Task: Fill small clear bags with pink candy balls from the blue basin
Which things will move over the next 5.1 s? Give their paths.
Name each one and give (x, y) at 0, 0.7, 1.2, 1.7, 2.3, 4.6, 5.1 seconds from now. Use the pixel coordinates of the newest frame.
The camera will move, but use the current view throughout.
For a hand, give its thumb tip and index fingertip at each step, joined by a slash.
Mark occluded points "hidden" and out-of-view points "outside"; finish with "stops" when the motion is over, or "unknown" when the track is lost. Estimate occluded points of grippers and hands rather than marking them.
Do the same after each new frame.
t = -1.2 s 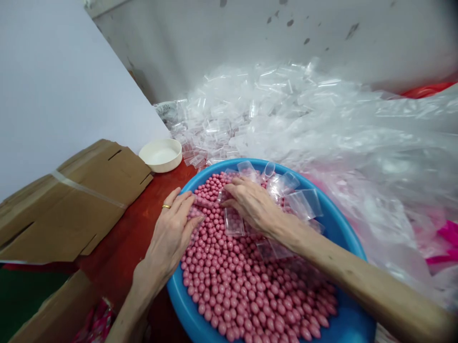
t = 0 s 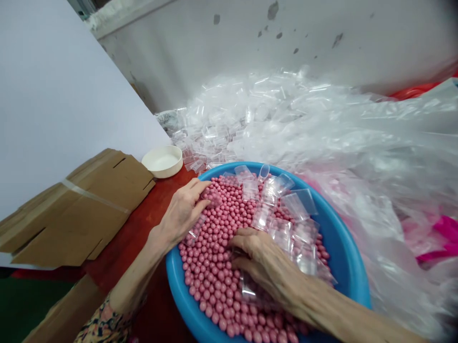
small clear plastic candy pack: (211, 196) (208, 196) (203, 197) (210, 194) (207, 194) (194, 194) (194, 196)
left hand: (211, 197)/(217, 186) (206, 196)/(209, 191) (201, 198)/(203, 197) (215, 196)/(218, 195) (211, 194)/(209, 180) (198, 196)/(192, 188) (193, 192)/(188, 190)
right hand: (235, 256)/(234, 262) (237, 257)/(234, 263) (236, 258)/(236, 264) (232, 250)/(234, 250) (233, 254)/(234, 256) unknown

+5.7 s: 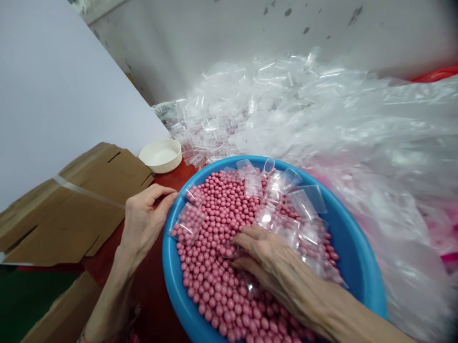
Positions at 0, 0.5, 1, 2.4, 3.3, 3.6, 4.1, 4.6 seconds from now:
small clear plastic candy pack: (229, 250) (232, 261) (228, 275) (218, 255) (181, 249) (179, 246) (178, 255) (178, 255)
small clear plastic candy pack: (252, 284) (252, 284) (252, 284) (252, 284) (252, 284) (254, 285) (248, 259) (228, 262)
left hand: (177, 194)/(179, 197) (165, 230)/(168, 235) (225, 302)/(228, 273) (216, 265)/(207, 248) (187, 257)/(179, 248) (178, 254)/(170, 248) (185, 280)/(181, 269) (209, 286)/(215, 281)
right hand: (237, 254)/(239, 264) (223, 272)/(227, 264) (222, 288)/(214, 273) (231, 264)/(229, 275) (249, 256)/(242, 269) (264, 273)/(257, 288) (263, 263)/(244, 256) (240, 265)/(237, 274)

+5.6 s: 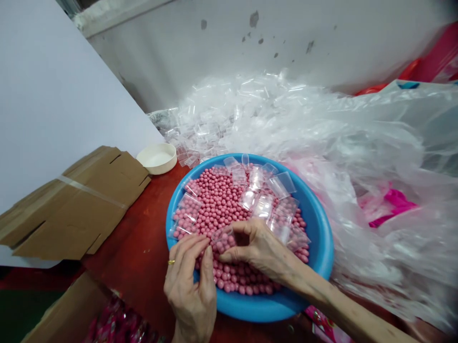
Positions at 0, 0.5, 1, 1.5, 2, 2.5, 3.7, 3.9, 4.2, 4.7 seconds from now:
small clear plastic candy pack: (223, 241) (221, 248) (222, 245) (236, 235) (224, 235) (218, 246) (209, 249) (210, 250) (211, 252) (211, 254)
left hand: (207, 249)/(212, 243) (220, 249)/(216, 242) (219, 248)/(207, 229) (203, 248)/(195, 233) (200, 251)/(195, 238) (218, 251)/(215, 238) (214, 253)/(211, 242) (214, 253)/(214, 244) stops
right hand: (220, 252)/(231, 249) (223, 260)/(220, 254) (230, 252)/(227, 242) (250, 247)/(231, 237) (223, 243)/(227, 242) (218, 255)/(219, 256) (221, 250)/(207, 248) (217, 256)/(205, 256) (224, 255)/(207, 247) (219, 258)/(210, 256)

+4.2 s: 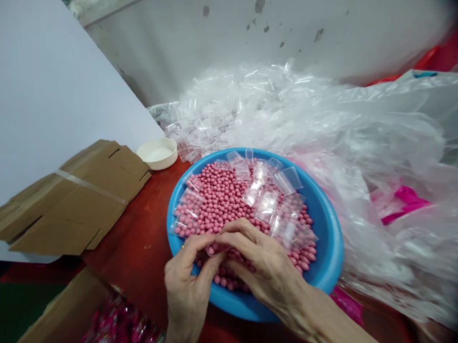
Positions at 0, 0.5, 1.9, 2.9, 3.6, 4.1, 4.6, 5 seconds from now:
small clear plastic candy pack: (214, 250) (214, 251) (219, 244) (222, 241) (225, 240) (223, 243) (225, 250) (228, 238)
left hand: (218, 252)/(219, 241) (215, 251)/(219, 242) (215, 247)/(209, 226) (222, 240)/(210, 235) (216, 242)/(215, 229) (216, 244)/(209, 235) (219, 257)/(208, 250) (213, 236)/(204, 240)
right hand: (227, 252)/(210, 244) (223, 256)/(213, 254) (218, 260)/(242, 269) (222, 251)/(244, 265) (224, 251)/(245, 262) (225, 252)/(249, 264) (223, 261)/(247, 271) (229, 245)/(250, 260)

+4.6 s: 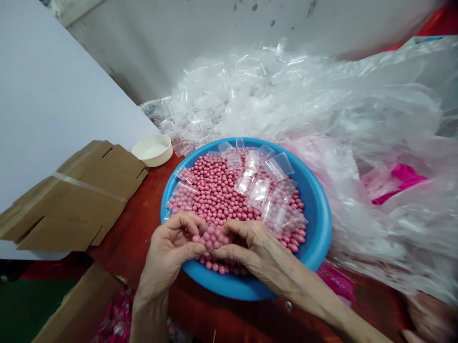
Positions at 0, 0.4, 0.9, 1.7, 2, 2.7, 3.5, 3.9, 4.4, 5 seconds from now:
small clear plastic candy pack: (213, 237) (216, 226) (219, 226) (216, 229) (200, 172) (197, 166) hidden hidden (192, 169) (192, 169)
small clear plastic candy pack: (234, 161) (234, 161) (234, 161) (234, 161) (234, 161) (234, 161) (236, 160) (234, 163) (220, 203) (222, 227)
left hand: (207, 244)/(196, 239) (202, 225)/(193, 229) (211, 229)/(217, 220) (216, 231)/(210, 224) (202, 169)/(197, 168) (197, 164)/(189, 168) (222, 156)/(228, 159) (231, 169)/(233, 154) (225, 214)/(225, 180) (225, 230)/(230, 217)
right hand: (212, 248)/(236, 256) (219, 233)/(238, 246) (226, 233)/(233, 239) (223, 236)/(222, 230) (224, 237)/(223, 236) (222, 239)/(225, 243) (231, 239)/(226, 240) (227, 227)/(232, 233) (230, 209)/(227, 198) (268, 261)/(241, 231)

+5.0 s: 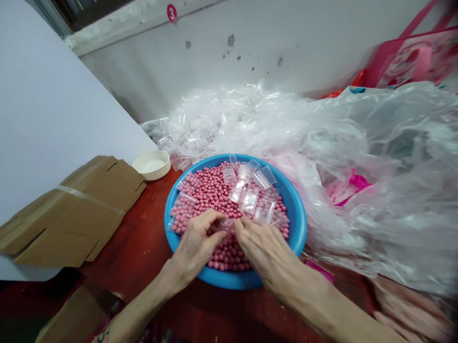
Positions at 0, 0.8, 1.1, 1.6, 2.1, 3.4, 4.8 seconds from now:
small clear plastic candy pack: (223, 226) (229, 220) hidden hidden hidden (227, 213) (212, 228)
small clear plastic candy pack: hidden (241, 222) hidden hidden hidden (246, 213) (228, 205)
left hand: (224, 230)/(228, 219) (224, 227)/(231, 231) (218, 226)/(225, 227) (230, 214)/(230, 222) (235, 213)/(232, 219) (225, 216)/(220, 203) (215, 238)/(213, 227)
right hand: (261, 254)/(238, 228) (247, 229)/(243, 228) (251, 232)/(250, 239) (244, 222)/(241, 226) (247, 225)/(246, 230) (243, 217)/(250, 221) (236, 203)/(231, 207)

